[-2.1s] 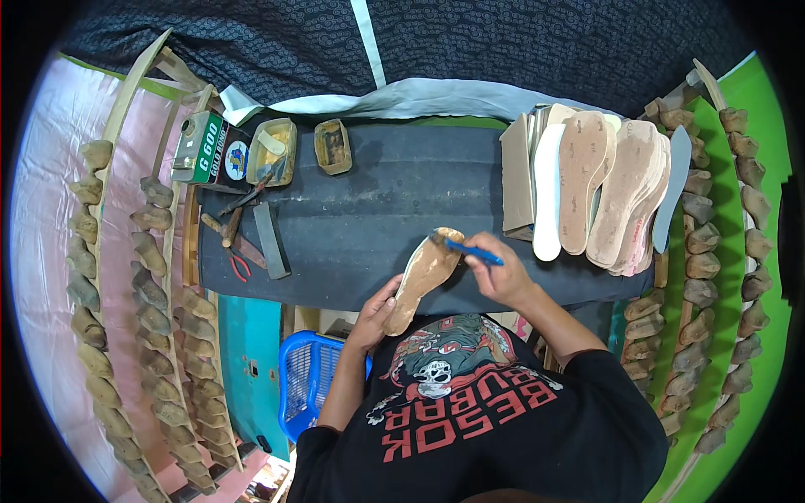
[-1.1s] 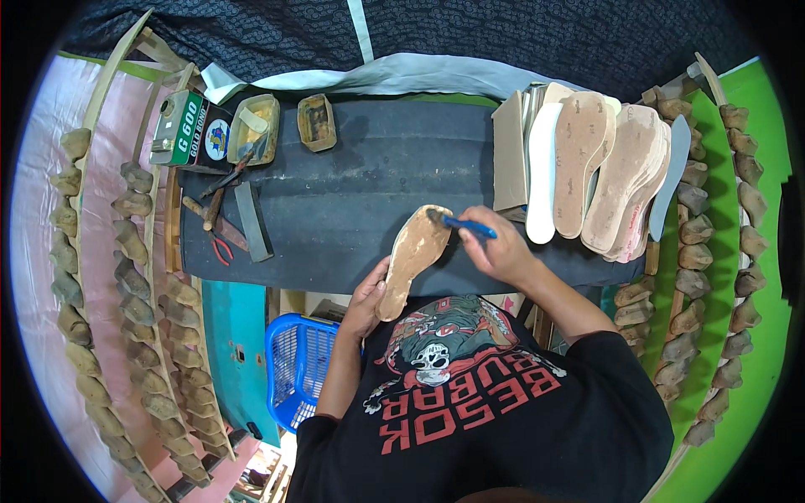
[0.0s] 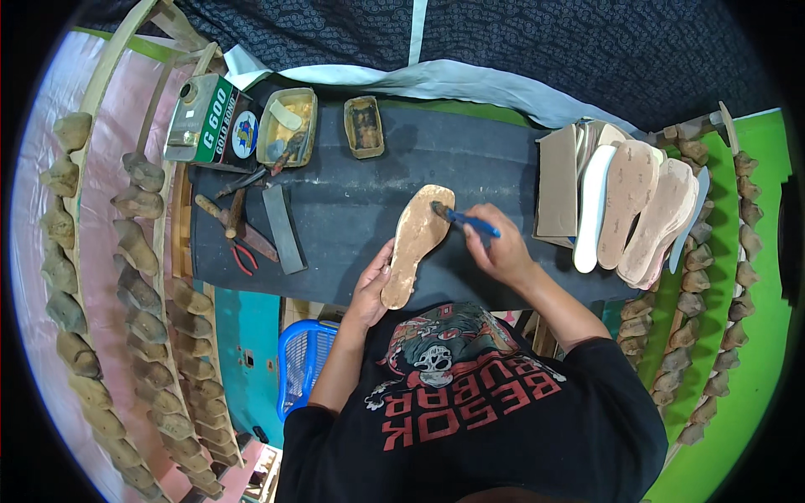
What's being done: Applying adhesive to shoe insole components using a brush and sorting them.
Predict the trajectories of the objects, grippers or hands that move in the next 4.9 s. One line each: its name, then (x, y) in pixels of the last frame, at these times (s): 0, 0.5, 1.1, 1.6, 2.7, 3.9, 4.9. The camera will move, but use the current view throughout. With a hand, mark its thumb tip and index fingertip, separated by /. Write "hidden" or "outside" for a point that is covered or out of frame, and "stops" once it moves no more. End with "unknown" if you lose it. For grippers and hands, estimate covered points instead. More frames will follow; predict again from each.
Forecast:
tan insole with cream edge: (415, 243) (397, 229) (370, 224) (380, 233) (391, 355) (341, 382) (340, 318)
blue-handled glue brush: (465, 220) (446, 150) (380, 147) (368, 142) stops
left hand: (390, 268)/(396, 242) (371, 253)/(379, 230) (349, 253)/(356, 229) (363, 265)/(363, 237) (424, 394)/(397, 377) (370, 398)/(364, 386) (386, 396)/(390, 385)
right hand: (465, 234)/(467, 219) (446, 166)/(450, 150) (396, 157)/(382, 141) (439, 191)/(437, 160) (417, 374)/(391, 368) (372, 403)/(365, 383) (363, 330)/(364, 322)

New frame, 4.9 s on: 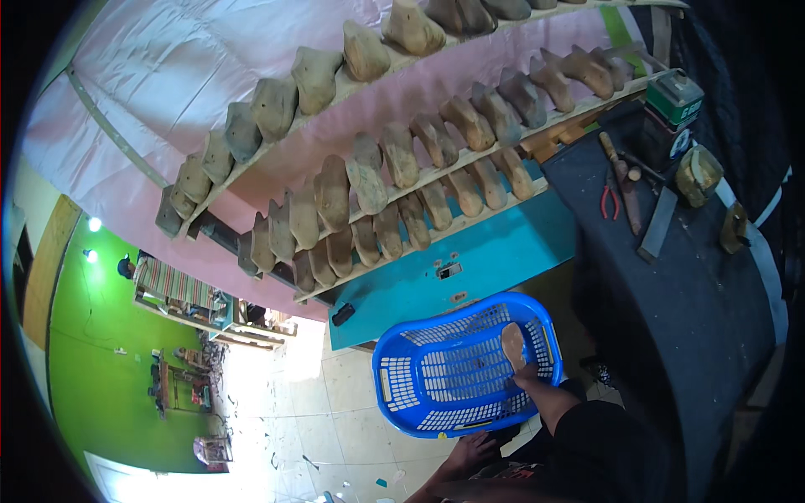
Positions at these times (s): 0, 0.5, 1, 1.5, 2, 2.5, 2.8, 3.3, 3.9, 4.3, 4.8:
left hand: (478, 435)/(487, 433) (485, 425)/(487, 423) (516, 414)/(516, 423) (608, 444)/(615, 440) (682, 467)/(688, 462) unknown
right hand: (516, 376)/(522, 372) (532, 418)/(530, 408) (548, 452)/(549, 446) (652, 454)/(653, 447) unknown

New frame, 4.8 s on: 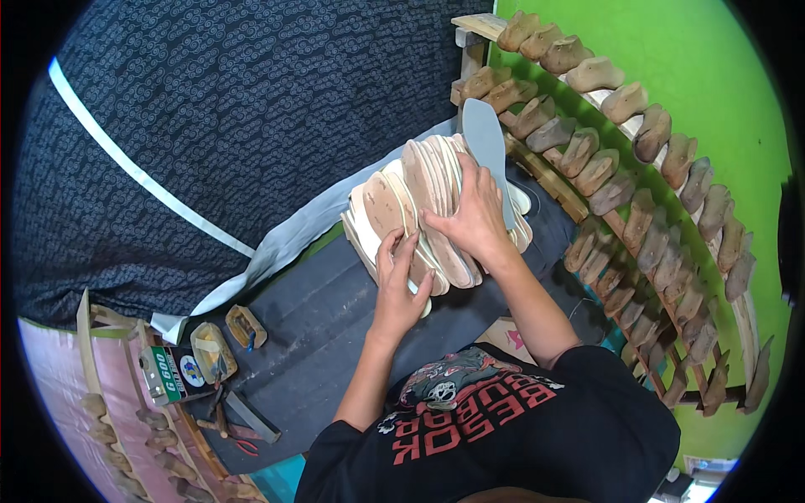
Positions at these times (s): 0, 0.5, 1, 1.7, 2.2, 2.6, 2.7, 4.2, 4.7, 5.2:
stack of tan insoles: (440, 209) (460, 198) (507, 185) (530, 183) (334, 301) (343, 333) (349, 325) (369, 301) stops
left hand: (429, 276)/(418, 237) (431, 275)/(413, 233) (420, 265)/(399, 229) (415, 254)/(391, 222) (362, 338)/(305, 304) (339, 345)/(339, 329) (345, 338)/(347, 322) (372, 313)/(341, 301) (381, 314)/(346, 301) (385, 323)/(354, 305)
right hand: (429, 217)/(466, 156) (452, 198)/(492, 148) (519, 165)/(505, 144) (560, 150)/(521, 143) (338, 307)/(338, 241) (359, 374)/(359, 317) (364, 369)/(366, 309) (387, 327)/(406, 302) (397, 328)/(410, 304) (433, 350)/(435, 321)

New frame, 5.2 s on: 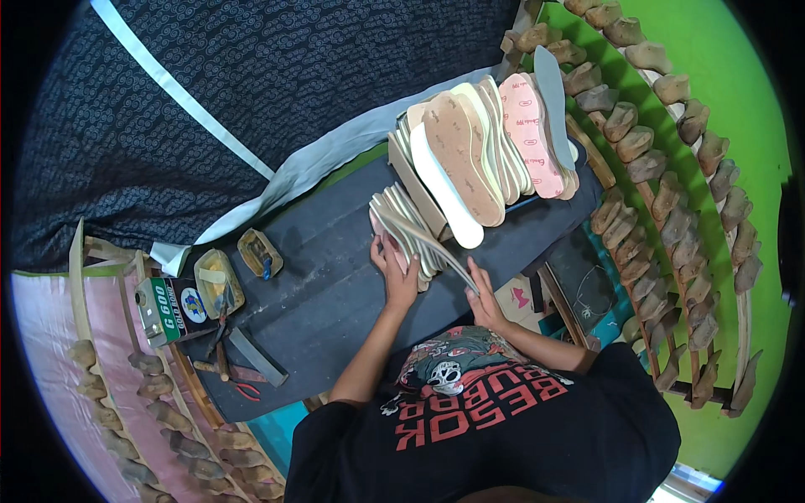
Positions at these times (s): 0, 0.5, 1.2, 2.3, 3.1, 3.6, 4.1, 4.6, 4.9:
stack of tan insoles: (405, 236) (412, 235) (400, 233) (387, 236) (388, 240) (399, 251) (399, 251) (399, 251) (394, 242)
single tan insole: (429, 241) (426, 229) (422, 226) (413, 219) (399, 224) (412, 217) (408, 223) (415, 221) (415, 229)
pink printed insole with tan back: hidden hidden hidden hidden hidden (376, 227) (350, 240) (376, 235) (381, 236)
left hand: (415, 257)/(383, 235) (407, 254)/(391, 232) (426, 240)/(405, 215) (413, 255)/(379, 223) (406, 243)/(393, 233) (411, 249)/(401, 244) (350, 249)/(344, 250) (392, 232)/(365, 227) (389, 226)/(359, 220)
right hand: (468, 289)/(472, 259) (463, 280)/(462, 257) (447, 276)/(450, 251) (431, 267)/(435, 246) (427, 269)/(435, 252) (444, 266)/(451, 254) (447, 270)/(455, 258) (443, 270)/(453, 265) (427, 279)/(439, 266)

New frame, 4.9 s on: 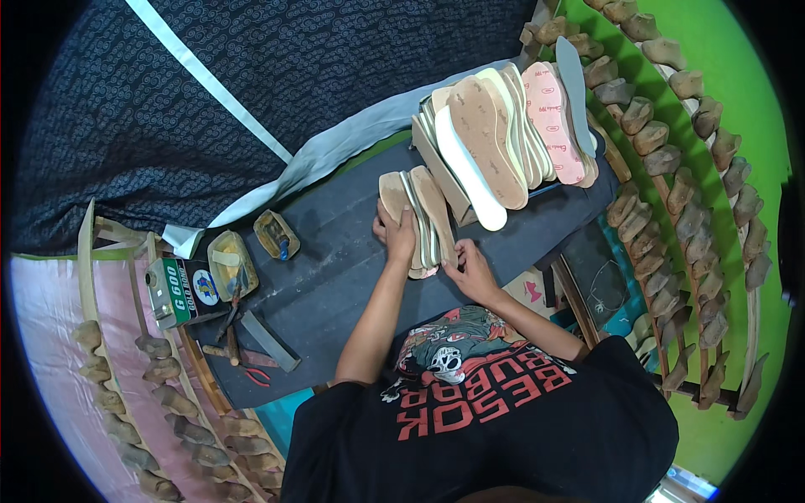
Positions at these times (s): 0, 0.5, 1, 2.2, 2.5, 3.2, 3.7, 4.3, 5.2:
blue-handled glue brush: (282, 244) (282, 244) (282, 244) (282, 244) (282, 244) (282, 244) (281, 247) (286, 239) (317, 200)
stack of tan insoles: (416, 223) (423, 221) (430, 218) (423, 206) stops
pink printed insole with tan back: (400, 220) (402, 225) (412, 223) (403, 238) (410, 254) (381, 277) (352, 297) (349, 297) (353, 284)
left hand: (409, 210)/(378, 204) (419, 222)/(384, 209) (411, 221)/(404, 202) (391, 235)/(394, 221) (407, 258)/(412, 246) (370, 289)/(394, 272) (341, 307)/(363, 291) (338, 307)/(357, 291) (335, 301)/(365, 289)
right hand: (447, 263)/(458, 251) (458, 241)/(465, 232) (461, 239)/(472, 251) (428, 253)/(426, 234) (438, 267)/(432, 247) (389, 273)/(386, 271) (304, 256)/(288, 234) (292, 239)/(294, 232) (324, 196)/(324, 195)

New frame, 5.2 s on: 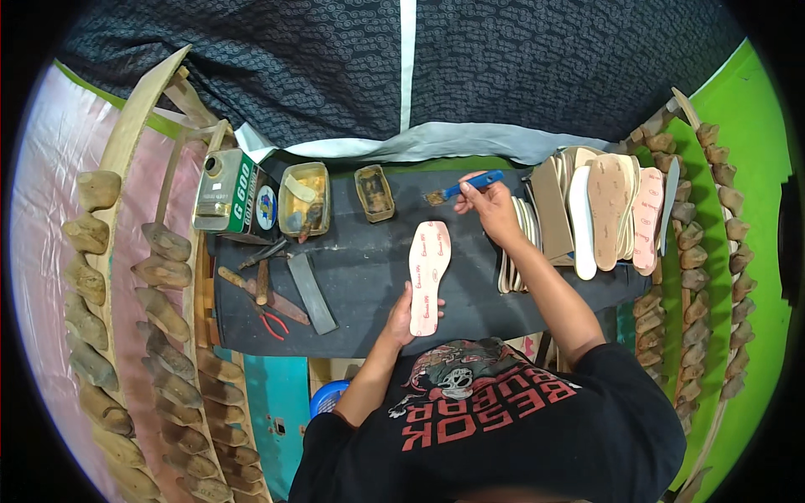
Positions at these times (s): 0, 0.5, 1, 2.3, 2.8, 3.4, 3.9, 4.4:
blue-handled glue brush: (464, 186) (464, 261) (458, 296) (506, 279) (500, 322) (524, 318) (542, 304) (552, 326)
pink printed insole with tan back: (428, 275) (443, 274) (442, 278) (454, 292) (454, 298) (460, 307) (477, 309) (490, 315)
left hand: (405, 284)/(435, 285) (421, 283)/(444, 278) (416, 289)/(439, 281) (426, 296)/(450, 290) (424, 304)/(449, 298) (429, 317)/(455, 308) (451, 327)/(473, 310) (466, 333)/(484, 315)
right hand: (464, 185)/(460, 184) (461, 272)/(462, 260) (457, 301)/(453, 283) (495, 292)/(501, 278) (487, 331)/(497, 323) (508, 321)/(516, 311) (527, 311)/(533, 296) (538, 329)/(540, 317)

